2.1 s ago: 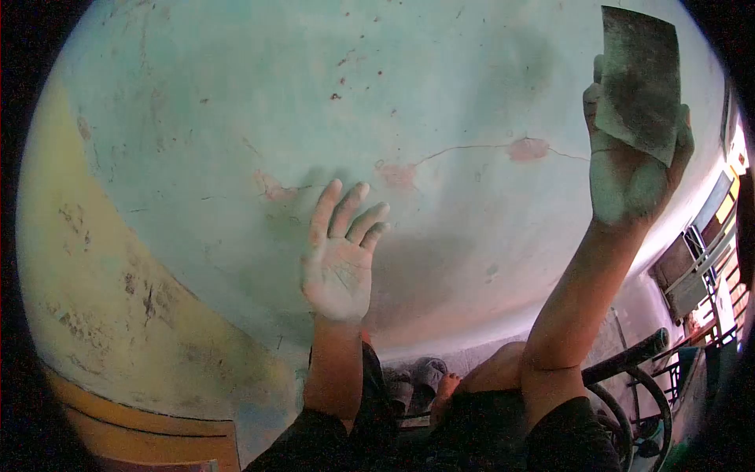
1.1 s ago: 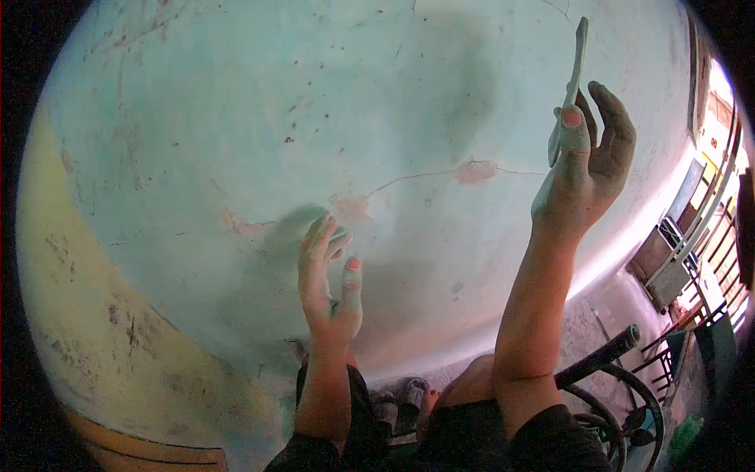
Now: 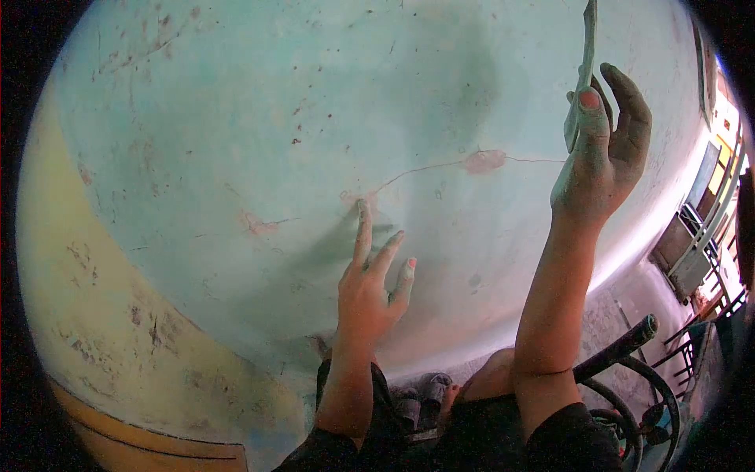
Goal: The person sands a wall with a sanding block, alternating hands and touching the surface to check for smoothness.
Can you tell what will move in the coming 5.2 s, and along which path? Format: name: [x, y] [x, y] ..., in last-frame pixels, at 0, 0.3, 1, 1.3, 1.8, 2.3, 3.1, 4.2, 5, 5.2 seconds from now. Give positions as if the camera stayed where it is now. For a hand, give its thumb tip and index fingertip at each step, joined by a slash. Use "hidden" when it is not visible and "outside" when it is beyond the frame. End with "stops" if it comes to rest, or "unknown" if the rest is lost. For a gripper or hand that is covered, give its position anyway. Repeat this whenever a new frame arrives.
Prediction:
dark folded sandpaper sheet: [584, 71] [585, 74] [570, 72] [558, 72] [530, 74] [548, 75] [484, 92] [469, 12] [464, 32] [404, 83]
left hand: [407, 263]/[401, 236] [408, 276]/[406, 248] [408, 266]/[399, 235] [379, 266]/[375, 235] [376, 264]/[370, 236] [393, 275]/[391, 246] [364, 271]/[367, 250] [302, 238]/[244, 233] [302, 242]/[248, 235] [306, 239]/[252, 233]
right hand: [580, 87]/[614, 74] [586, 90]/[617, 75] [558, 89]/[604, 72] [545, 89]/[590, 71] [515, 93]/[550, 72] [532, 93]/[567, 74] [458, 122]/[488, 105] [455, 40]/[491, 2] [447, 55]/[473, 9] [398, 115]/[412, 72]

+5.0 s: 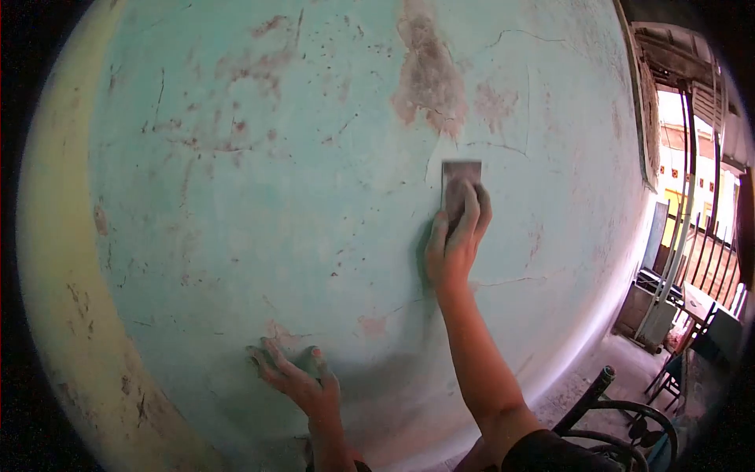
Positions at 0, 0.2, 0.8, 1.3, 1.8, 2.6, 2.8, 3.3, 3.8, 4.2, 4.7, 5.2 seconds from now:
dark folded sandpaper sheet: [459, 201] [414, 237] [347, 224] [309, 175] [302, 150] [294, 185] [294, 185] [296, 182] [305, 194] [306, 206] [319, 172] [326, 127]
right hand: [445, 216]/[467, 184] [406, 260]/[422, 231] [346, 260]/[345, 225] [303, 215]/[305, 170] [294, 193]/[292, 150] [309, 240]/[288, 184] [327, 234]/[273, 186] [327, 216]/[275, 167] [318, 233]/[280, 188] [324, 243]/[279, 196] [315, 215]/[298, 140] [315, 165]/[325, 93]

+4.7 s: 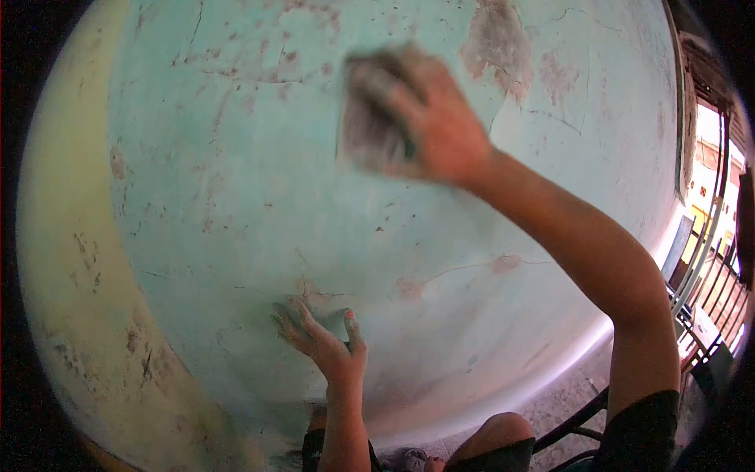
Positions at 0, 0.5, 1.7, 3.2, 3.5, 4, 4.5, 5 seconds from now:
dark folded sandpaper sheet: [380, 112] [392, 65] [348, 67] [377, 254] [438, 219] [562, 246] [507, 270] [485, 284]
left hand: [348, 313]/[293, 299] [350, 315]/[293, 299] [351, 315]/[292, 301] [355, 323]/[294, 302] [354, 321]/[294, 302] [337, 324]/[288, 304] [342, 341]/[290, 304] [272, 345]/[303, 291]
right hand: [368, 160]/[361, 73] [373, 107]/[395, 28] [333, 105]/[351, 13] [386, 277]/[358, 238] [419, 245]/[443, 186] [600, 278]/[570, 222] [558, 278]/[495, 245] [540, 287]/[475, 259]

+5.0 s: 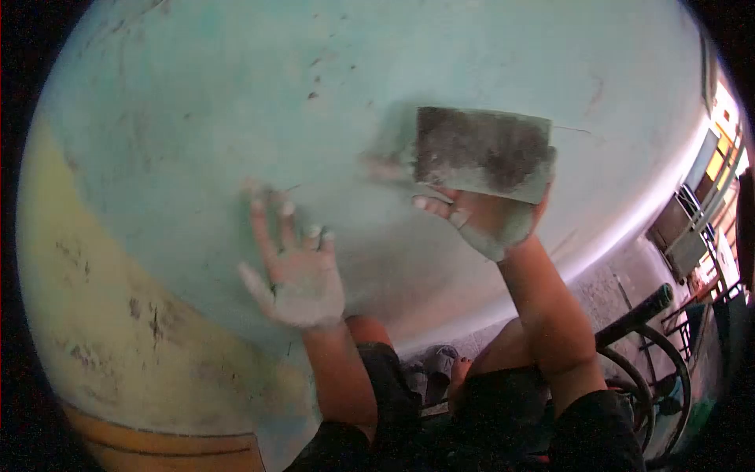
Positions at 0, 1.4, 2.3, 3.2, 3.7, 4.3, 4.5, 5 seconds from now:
dark folded sandpaper sheet: [483, 155] [371, 256] [359, 256] [371, 246] [408, 287] [380, 261] [371, 269] [324, 260]
left hand: [233, 272]/[256, 201] [399, 303]/[298, 218] [303, 257]/[314, 203] [331, 232]/[310, 208] [371, 261]/[364, 228] [358, 264]/[365, 220] [367, 278]/[367, 220] [359, 282]/[265, 230]
right hand: [559, 160]/[464, 121] [422, 211]/[375, 210] [394, 218]/[379, 245] [439, 277]/[380, 246] [401, 364]/[392, 241] [393, 301]/[355, 230] [395, 311]/[350, 236] [376, 310]/[354, 239]

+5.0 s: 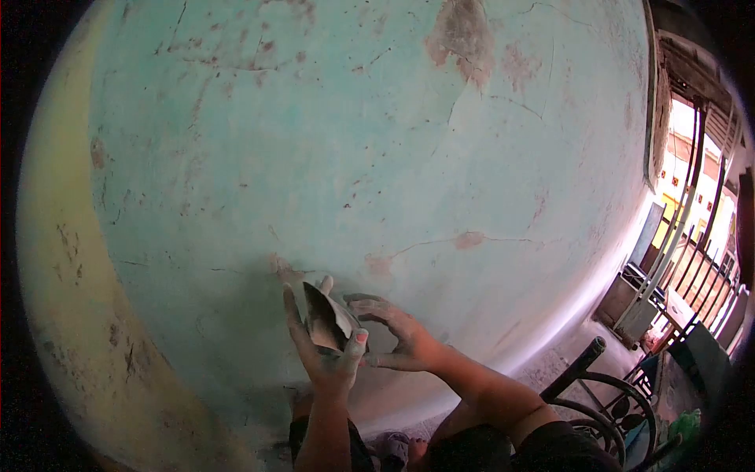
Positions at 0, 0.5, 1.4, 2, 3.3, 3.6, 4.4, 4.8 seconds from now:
dark folded sandpaper sheet: [329, 317] [429, 195] [481, 139] [478, 167] [491, 165] [484, 161] [459, 164] [486, 180]
left hand: [365, 330]/[280, 287] [311, 335]/[269, 283] [310, 302]/[277, 286] [307, 296]/[272, 285] [371, 246]/[344, 222] [378, 258]/[347, 230] [383, 264]/[354, 230] [380, 266]/[357, 235]
right hand: [362, 364]/[354, 304] [414, 243]/[447, 191] [461, 161]/[490, 133] [461, 186]/[494, 160] [469, 181]/[510, 165] [461, 178]/[498, 158] [445, 186]/[478, 160] [475, 199]/[510, 180]

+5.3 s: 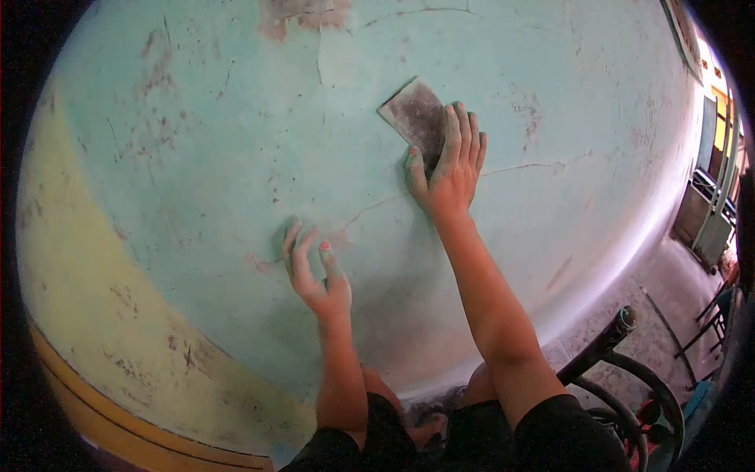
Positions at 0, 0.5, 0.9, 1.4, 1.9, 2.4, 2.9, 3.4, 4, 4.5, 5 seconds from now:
dark folded sandpaper sheet: [418, 120] [422, 126] [417, 123] [426, 146] [353, 187] [341, 219] [392, 158] [439, 136] [531, 131] [526, 133] [517, 124]
left hand: [329, 245]/[314, 227] [334, 213]/[323, 197] [336, 256]/[324, 221] [339, 295]/[317, 247] [310, 242]/[295, 225] [320, 224]/[277, 205] [311, 233]/[271, 215] [329, 229]/[290, 207] [345, 225]/[302, 207] [350, 225]/[307, 205] unknown
right hand: [417, 149]/[451, 107] [422, 154]/[448, 112] [421, 155]/[450, 112] [422, 180]/[435, 143] [370, 213]/[355, 184] [363, 231]/[348, 204] [400, 190]/[400, 152] [434, 164]/[457, 128] [515, 141]/[550, 129] [512, 146]/[544, 131] [506, 139]/[534, 118]

